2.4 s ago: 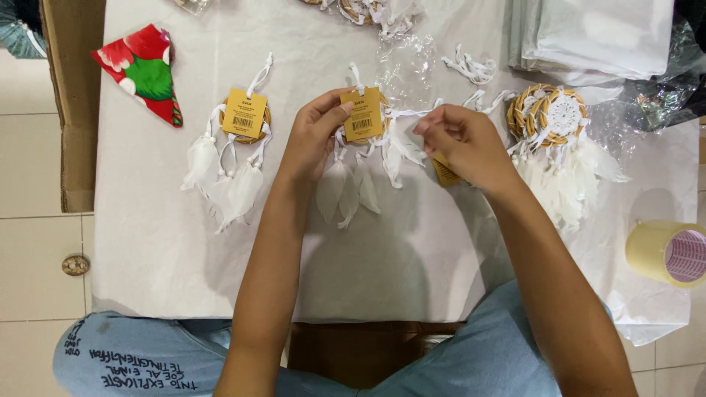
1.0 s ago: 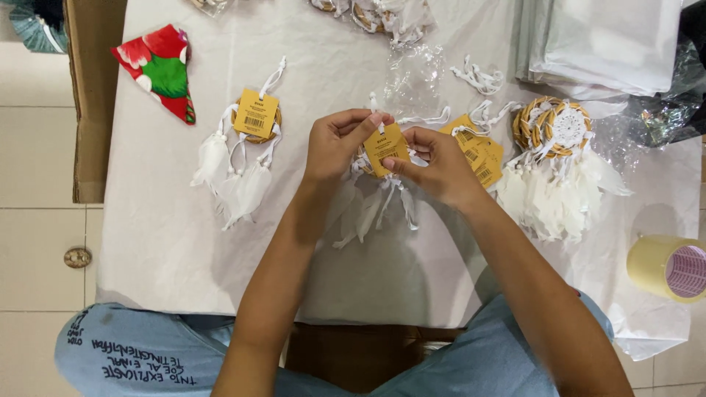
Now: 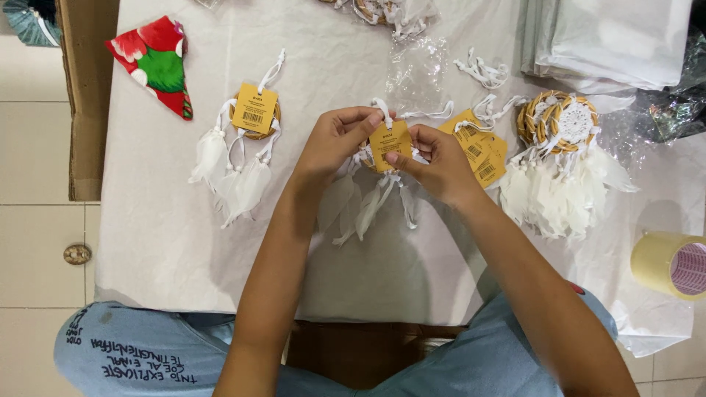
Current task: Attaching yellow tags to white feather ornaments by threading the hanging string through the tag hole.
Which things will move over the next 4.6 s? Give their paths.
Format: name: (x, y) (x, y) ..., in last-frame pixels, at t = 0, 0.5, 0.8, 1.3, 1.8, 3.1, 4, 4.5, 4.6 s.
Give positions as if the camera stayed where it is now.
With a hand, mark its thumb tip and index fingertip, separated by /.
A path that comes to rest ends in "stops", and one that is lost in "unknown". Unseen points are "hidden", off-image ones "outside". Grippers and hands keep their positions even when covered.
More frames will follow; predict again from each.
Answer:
white feather dreamcatcher with yellow tag: (387, 165) (379, 175) (381, 175) (390, 191) (390, 191) (391, 191) (384, 168) (359, 145) (357, 146)
left hand: (388, 114)/(395, 112) (385, 113)/(385, 113) (389, 114)/(390, 114) (414, 156)/(416, 140) (415, 165)/(419, 148) (416, 157)/(418, 151) (396, 119)/(391, 112) (351, 88)/(347, 83) (350, 87)/(347, 90)
right hand: (383, 158)/(389, 142) (374, 171)/(378, 153) (394, 143)/(394, 135) (406, 123)/(407, 134) (414, 130)/(423, 135) (418, 123)/(434, 139) (386, 170)/(392, 144) (391, 176)/(387, 201) (396, 179)/(401, 207)

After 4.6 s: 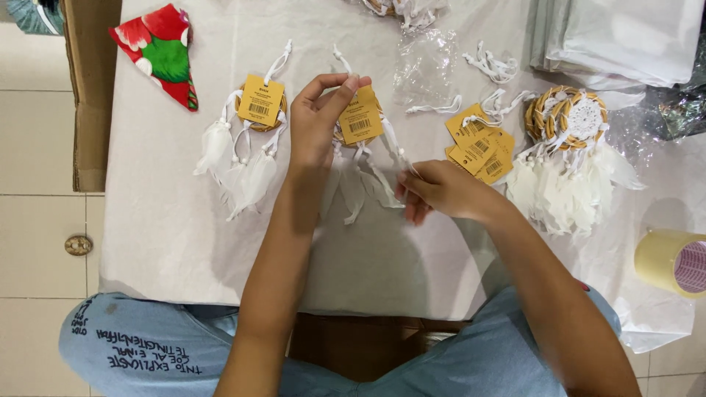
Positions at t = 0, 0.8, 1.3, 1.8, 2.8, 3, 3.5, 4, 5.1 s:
white feather dreamcatcher with yellow tag: (361, 139) (373, 139) (361, 135) (192, 177) (214, 107) (218, 99) (224, 97) (221, 99) (212, 101)
left hand: (354, 80)/(351, 82) (369, 83)/(365, 89) (351, 80)/(348, 73) (202, 114)/(208, 109) (228, 111)/(196, 75) (246, 126)/(200, 84) (246, 104)/(243, 72) (195, 67)/(197, 49) (223, 109)/(209, 71)
right hand: (399, 173)/(403, 201) (368, 164)/(374, 160) (367, 195)/(393, 212) (364, 233)/(394, 256) (364, 227)/(382, 249) (364, 226)/(383, 247) (363, 226)/(383, 248) (360, 222)/(377, 242) (257, 124)/(261, 89)

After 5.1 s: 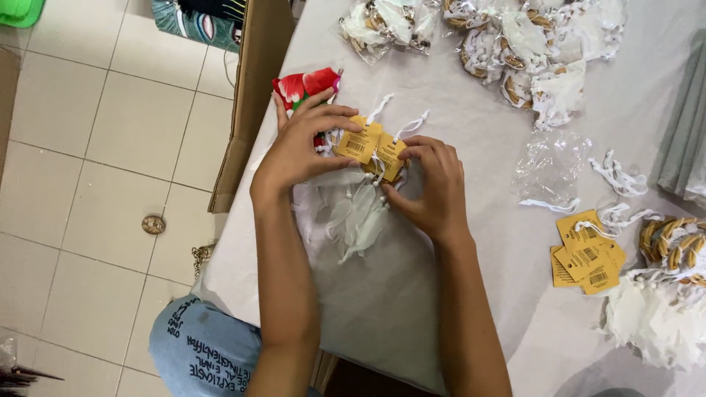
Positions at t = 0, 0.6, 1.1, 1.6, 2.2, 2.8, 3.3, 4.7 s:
small clear plastic bag: (549, 165) (549, 165) (549, 165) (549, 165) (537, 160) (510, 151) (510, 139) (509, 142)
left hand: (360, 167)/(358, 132) (338, 97)/(332, 107) (454, 115)/(443, 118) (497, 140)/(487, 145) (504, 164)/(497, 151) (491, 135)/(487, 132) (501, 154)/(502, 133) (495, 143)/(505, 128)
right hand: (385, 185)/(401, 157) (579, 182)/(589, 186) outside (562, 168)/(587, 155) (580, 150)/(582, 148) (542, 158)/(559, 148) (516, 151)/(526, 147) (538, 148)/(578, 121)

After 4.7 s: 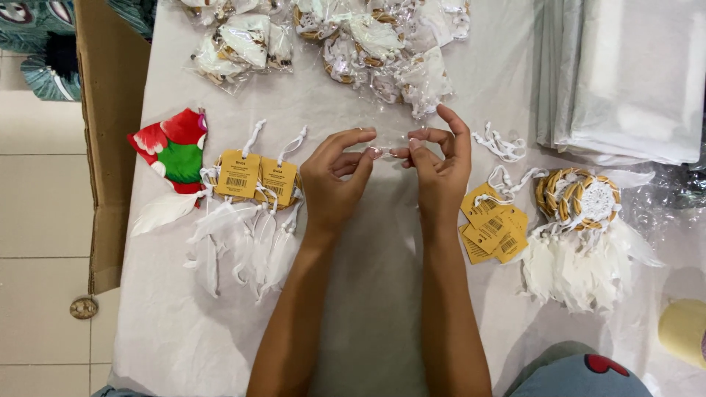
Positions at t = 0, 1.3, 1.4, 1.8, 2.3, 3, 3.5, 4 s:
small clear plastic bag: (388, 143) (430, 166) (431, 168) (443, 173) (429, 157) (415, 155) (400, 137) (381, 139)
left hand: (368, 150)/(371, 134) (393, 162)/(405, 156) (390, 159)/(396, 149) (397, 174)/(404, 162) (378, 151)/(381, 144) (364, 143)/(365, 140) (354, 136)/(348, 135) (359, 142)/(351, 139)
right hand: (417, 142)/(443, 109) (451, 138)/(471, 116) (452, 137)/(473, 120) (455, 138)/(453, 134) (476, 136)/(458, 130) (452, 134)/(454, 139) (423, 150)/(423, 136) (383, 145)/(384, 143)

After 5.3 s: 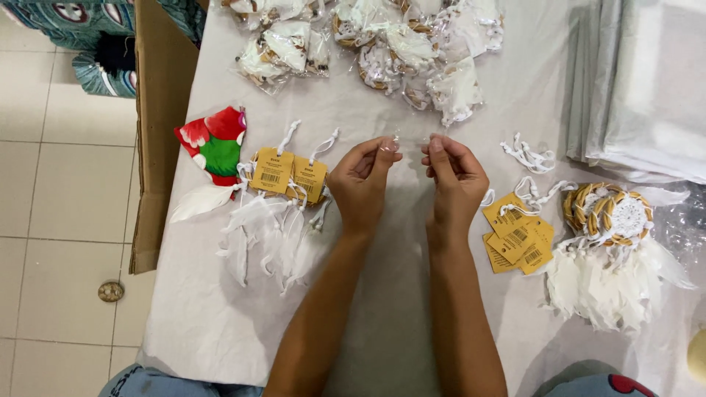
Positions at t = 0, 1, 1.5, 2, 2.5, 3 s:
left hand: (390, 142)/(390, 140) (397, 145)/(406, 145) (403, 149)/(401, 145) (388, 142)/(386, 136) (382, 157)/(385, 132) (387, 142)/(393, 134)
right hand: (435, 142)/(435, 137) (431, 146)/(434, 147) (438, 143)/(427, 150) (434, 139)/(426, 148) (438, 142)/(435, 146) (428, 141)/(426, 146)

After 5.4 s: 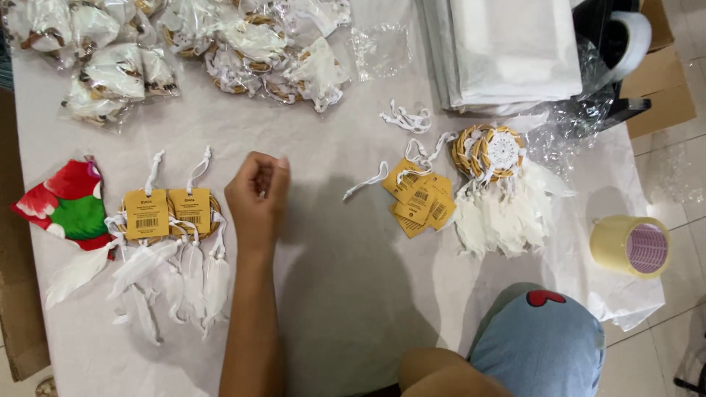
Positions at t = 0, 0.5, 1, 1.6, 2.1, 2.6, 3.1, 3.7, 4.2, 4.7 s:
untagged white feather dreamcatcher: (503, 163) (503, 163) (503, 163) (503, 163) (505, 159) (374, 156) (297, 167) (341, 152) (309, 175) (302, 181)
left hand: (282, 160)/(281, 175) (310, 170)/(302, 201) (314, 170)/(304, 197) (306, 173)/(291, 198) (298, 169)/(286, 196) (295, 183)/(303, 156) (289, 174)/(296, 181) (269, 194)/(280, 186) (281, 177)/(270, 147) (281, 171)/(278, 166)

